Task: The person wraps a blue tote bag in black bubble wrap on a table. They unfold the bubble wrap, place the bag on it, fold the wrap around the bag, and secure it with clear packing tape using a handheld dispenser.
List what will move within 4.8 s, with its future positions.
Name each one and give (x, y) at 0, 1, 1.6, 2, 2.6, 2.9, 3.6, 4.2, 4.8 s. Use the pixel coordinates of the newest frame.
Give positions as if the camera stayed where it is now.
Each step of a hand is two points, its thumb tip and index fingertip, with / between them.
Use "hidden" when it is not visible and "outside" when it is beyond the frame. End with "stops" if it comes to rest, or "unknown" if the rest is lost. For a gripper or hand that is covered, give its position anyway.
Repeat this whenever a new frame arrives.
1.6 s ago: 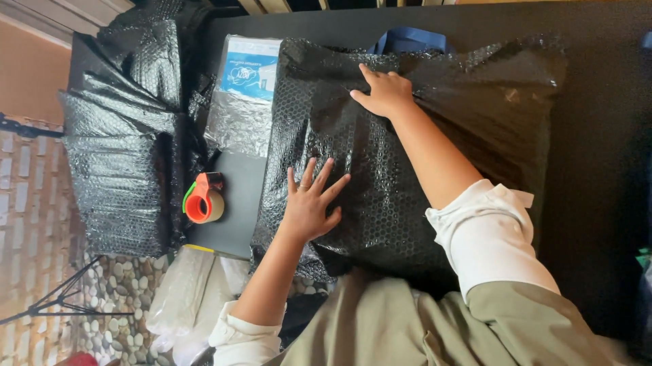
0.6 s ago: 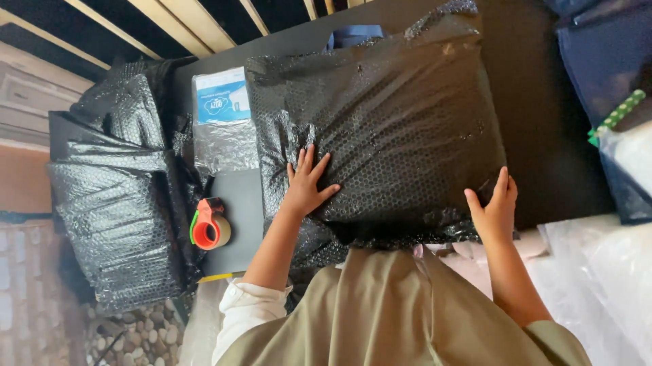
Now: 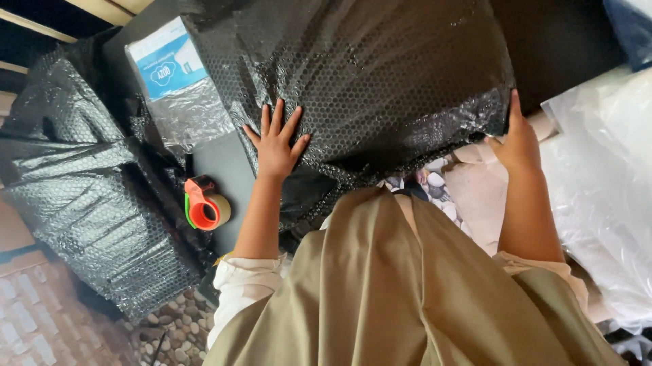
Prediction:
black bubble wrap folded around blue tote bag: (362, 71) (346, 71) (345, 80) (343, 81) (348, 75) (346, 78) (348, 60) stops
orange tape dispenser with clear tape roll: (206, 205) (206, 205) (206, 205) (206, 205) (211, 200) (224, 167) (324, 115) (329, 117) (335, 124)
left hand: (309, 136)/(300, 110) (315, 170)/(291, 128) (301, 155)/(292, 129) (296, 161)/(279, 131) (231, 205)/(189, 202) (249, 182)/(210, 170) (334, 150)/(301, 104) (349, 149)/(304, 103) (354, 155)/(308, 109)
right hand: (488, 139)/(518, 92) (300, 151)/(291, 131) (321, 163)/(299, 135) (324, 169)/(300, 148) (321, 168)/(300, 148) (324, 189)/(296, 150) (333, 198)/(322, 186) (340, 97)/(343, 74) (350, 96)/(352, 83)

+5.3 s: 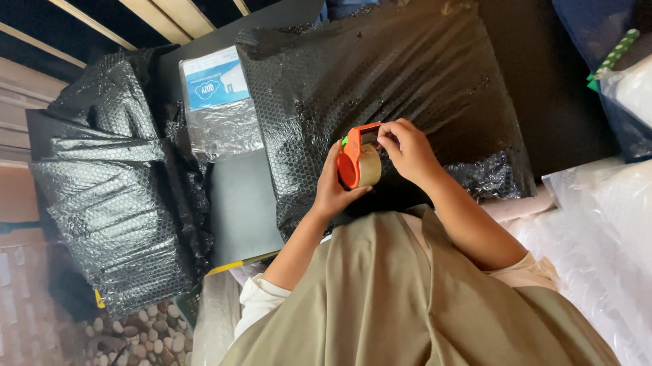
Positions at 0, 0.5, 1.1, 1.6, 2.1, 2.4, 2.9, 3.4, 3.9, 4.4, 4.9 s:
orange tape dispenser with clear tape roll: (359, 159) (359, 159) (359, 151) (372, 154) (385, 168) (396, 175) (389, 201) (368, 222) (339, 245) (316, 263) (313, 269)
left hand: (371, 191)/(338, 141) (370, 188)/(337, 141) (367, 176)/(346, 159) (368, 189)/(366, 182) (373, 198)/(368, 194) (395, 218)/(369, 202) (367, 230)/(369, 222) (348, 250)/(346, 245) (324, 273)/(322, 267) (306, 294)/(307, 284) (305, 300)/(303, 290)
right hand: (381, 139)/(381, 136) (380, 142)/(382, 140) (376, 151)/(391, 142) (382, 153)/(402, 164) (425, 149)/(451, 164) (505, 114)/(535, 133) (472, 108)/(500, 111) (448, 138)/(475, 140) (400, 164)/(422, 166) (357, 197)/(372, 199) (353, 212)/(366, 217)

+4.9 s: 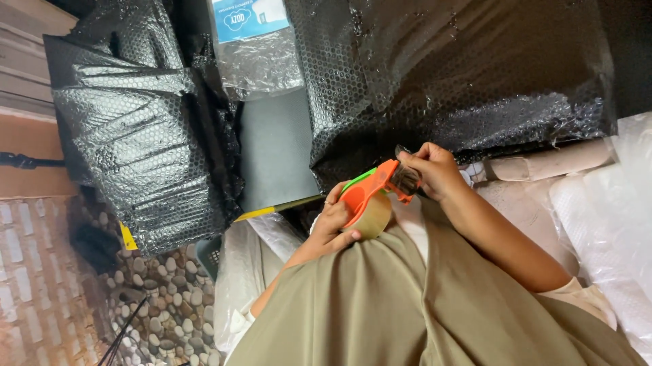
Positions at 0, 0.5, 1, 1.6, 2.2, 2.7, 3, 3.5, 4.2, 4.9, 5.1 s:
black bubble wrap folded around blue tote bag: (448, 51) (448, 51) (448, 51) (448, 51) (448, 51) (448, 51) (448, 51) (456, 4) (444, 28) (433, 25) (430, 25)
orange tape dispenser with clear tape roll: (374, 198) (386, 191) (385, 188) (375, 181) (369, 184) (250, 138) (258, 146) stops
strip of clear tape: hidden hidden hidden hidden (423, 170) (466, 112) (441, 52) (414, 52) (384, 65) (355, 39) (355, 42)
left hand: (360, 234)/(355, 226) (374, 229)/(362, 219) (375, 224)/(362, 217) (361, 211)/(350, 208) (356, 217)/(352, 209) (277, 152)/(265, 159) (287, 152)/(260, 146) (349, 107)/(345, 77) (373, 63)/(356, 75) (359, 74)/(351, 76) (358, 73)/(351, 74)
right hand: (404, 152)/(417, 158) (450, 123)/(445, 116) (458, 130)/(446, 111) (443, 117)/(452, 110) (406, 156)/(410, 154) (460, 102)/(467, 97) (439, 40)/(445, 36) (412, 37)/(409, 38) (381, 56)/(388, 48) (356, 43)/(365, 35) (354, 48)/(364, 39)

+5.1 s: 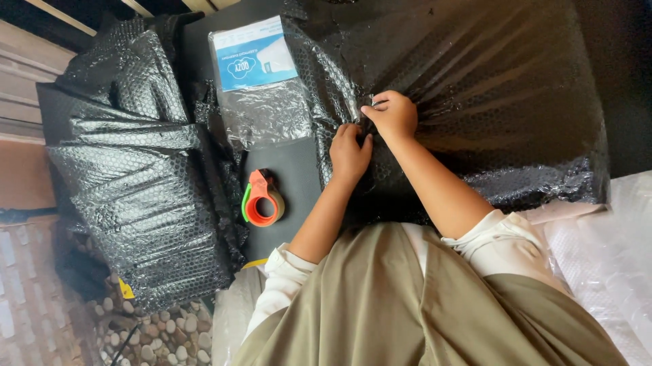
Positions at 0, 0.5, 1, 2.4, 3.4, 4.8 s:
black bubble wrap folded around blue tote bag: (443, 100) (442, 105) (444, 105) (453, 107) (448, 73) (453, 71)
orange tape dispenser with clear tape roll: (262, 200) (262, 200) (262, 200) (262, 200) (262, 200) (361, 219)
left hand: (369, 136)/(362, 136) (372, 117)/(375, 102) (374, 139)/(356, 115) (328, 166)/(309, 148) (371, 193)/(333, 177) (381, 252)/(325, 208)
right hand: (365, 110)/(374, 101) (372, 110)/(374, 105) (367, 108)/(376, 104) (550, 113)/(583, 85) (612, 93)/(625, 77) (383, 218)/(377, 188)

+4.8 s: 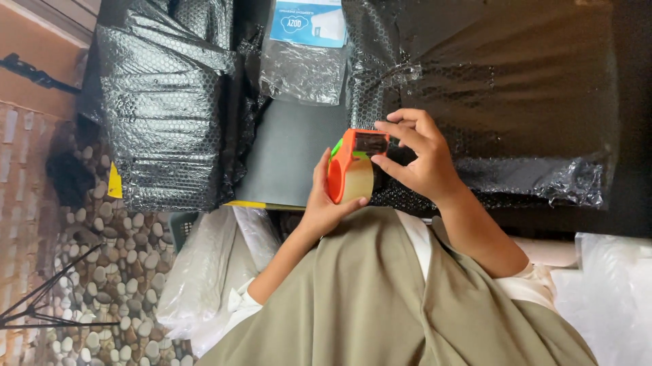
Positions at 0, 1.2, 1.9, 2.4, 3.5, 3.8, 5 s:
orange tape dispenser with clear tape roll: (354, 167) (355, 182) (311, 214) (305, 222) (230, 297) (225, 276) (279, 263)
left hand: (361, 201)/(324, 151) (367, 204)/(349, 209) (319, 238)/(299, 234) (300, 242)/(285, 247) (237, 313)/(235, 309) (234, 294)/(235, 296) (285, 265)/(289, 286)
right hand: (374, 157)/(379, 125) (383, 170)/(389, 174) (354, 181)/(361, 176) (347, 174)/(354, 173) (249, 194)/(251, 188) (247, 193)/(249, 177) (279, 250)/(279, 245)

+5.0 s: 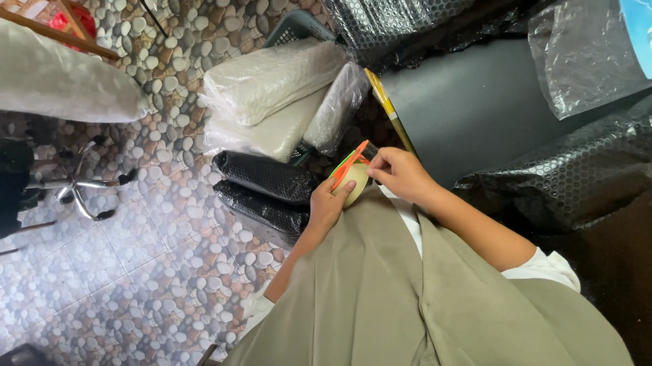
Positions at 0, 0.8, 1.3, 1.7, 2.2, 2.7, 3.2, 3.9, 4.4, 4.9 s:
orange tape dispenser with clear tape roll: (351, 175) (376, 178) (375, 177) (379, 173) (370, 175) (343, 175) (338, 172) (339, 164) (336, 167) (339, 176)
strip of clear tape: hidden hidden hidden hidden hidden (372, 154) (382, 122) (393, 113) stops
left hand: (354, 182)/(336, 197) (376, 197)/(352, 199) (376, 185)/(359, 192) (373, 198)/(359, 192) (362, 201)/(352, 199) (347, 207)/(333, 197) (339, 201)/(328, 184) (336, 192)/(331, 181) (339, 193)/(327, 196) (343, 193)/(329, 201)
right hand: (372, 173)/(376, 170) (431, 142)/(435, 142) (405, 164)/(412, 163) (445, 114)/(450, 115) (392, 151)/(393, 153) (376, 151)/(378, 153) (393, 115)/(399, 114) (366, 138)/(372, 111) (358, 152)/(365, 140) (363, 167)/(366, 166)

